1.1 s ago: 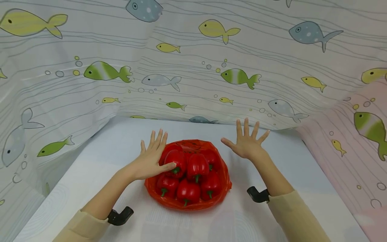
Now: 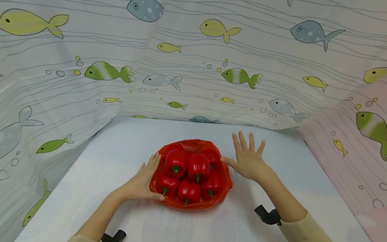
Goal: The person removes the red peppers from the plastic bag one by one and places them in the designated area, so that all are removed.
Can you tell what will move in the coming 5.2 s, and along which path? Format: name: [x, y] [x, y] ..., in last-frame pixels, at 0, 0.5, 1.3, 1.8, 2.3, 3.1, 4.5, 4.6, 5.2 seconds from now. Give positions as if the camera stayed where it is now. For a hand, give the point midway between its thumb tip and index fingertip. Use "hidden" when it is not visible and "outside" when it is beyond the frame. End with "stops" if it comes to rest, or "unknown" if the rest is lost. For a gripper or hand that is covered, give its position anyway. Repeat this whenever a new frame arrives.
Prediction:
red bell pepper: [198, 167] [198, 167] [197, 165] [197, 166] [197, 165] [206, 163] [247, 148] stops
right hand: [225, 146] [213, 151] [189, 164] [189, 166] [189, 166] [199, 164] [241, 148] stops

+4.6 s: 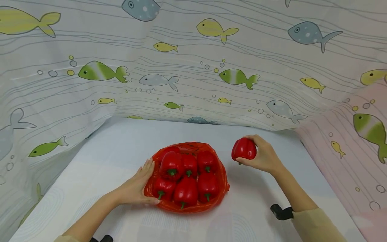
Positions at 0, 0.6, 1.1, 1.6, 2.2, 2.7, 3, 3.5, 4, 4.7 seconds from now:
red bell pepper: [244, 150] [245, 149] [242, 150] [240, 152] [238, 154] stops
right hand: [238, 150] [238, 148] [236, 148] [234, 149] [232, 151] [230, 150] [233, 150] [238, 150] [238, 148] [224, 147]

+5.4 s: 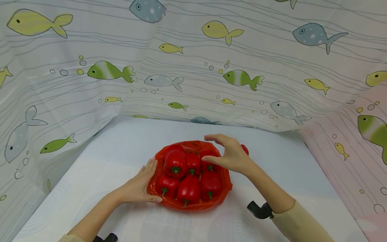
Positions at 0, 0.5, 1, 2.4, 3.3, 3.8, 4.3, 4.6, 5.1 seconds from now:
red bell pepper: [175, 163] [175, 163] [176, 163] [177, 162] [183, 167] [193, 163] [208, 156] [219, 157] [232, 158]
right hand: [200, 149] [175, 158] [169, 156] [169, 160] [178, 167] [188, 163] [203, 156] [214, 157] [227, 158]

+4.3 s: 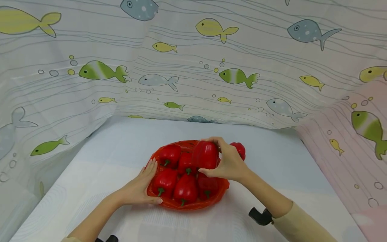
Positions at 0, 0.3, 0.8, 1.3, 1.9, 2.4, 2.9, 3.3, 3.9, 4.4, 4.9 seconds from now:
red bell pepper: [205, 156] [216, 156] [229, 157] [240, 156] [253, 153] [259, 153] [259, 155] stops
right hand: [200, 156] [211, 156] [225, 157] [237, 157] [251, 154] [257, 153] [255, 154] [253, 154] [249, 152] [256, 150] [254, 150]

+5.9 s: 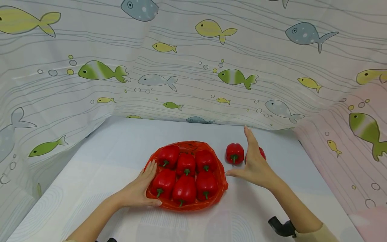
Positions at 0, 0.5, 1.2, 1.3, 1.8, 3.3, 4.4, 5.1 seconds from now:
red bell pepper: [206, 184] [206, 184] [206, 184] [206, 184] [206, 184] [205, 176] [213, 166] [226, 167]
right hand: [232, 152] [216, 155] [201, 164] [199, 169] [198, 180] [196, 178] [206, 167] [218, 168]

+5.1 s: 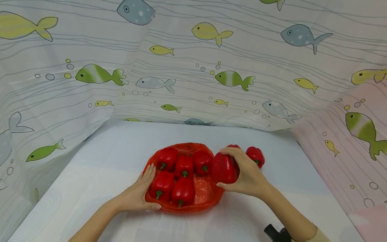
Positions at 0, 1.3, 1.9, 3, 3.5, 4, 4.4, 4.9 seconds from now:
red bell pepper: [224, 169] [258, 170] [272, 168] [282, 164] [277, 162] [274, 162] stops
right hand: [216, 169] [252, 171] [266, 168] [277, 164] [272, 161] [268, 162] [266, 163] [270, 160]

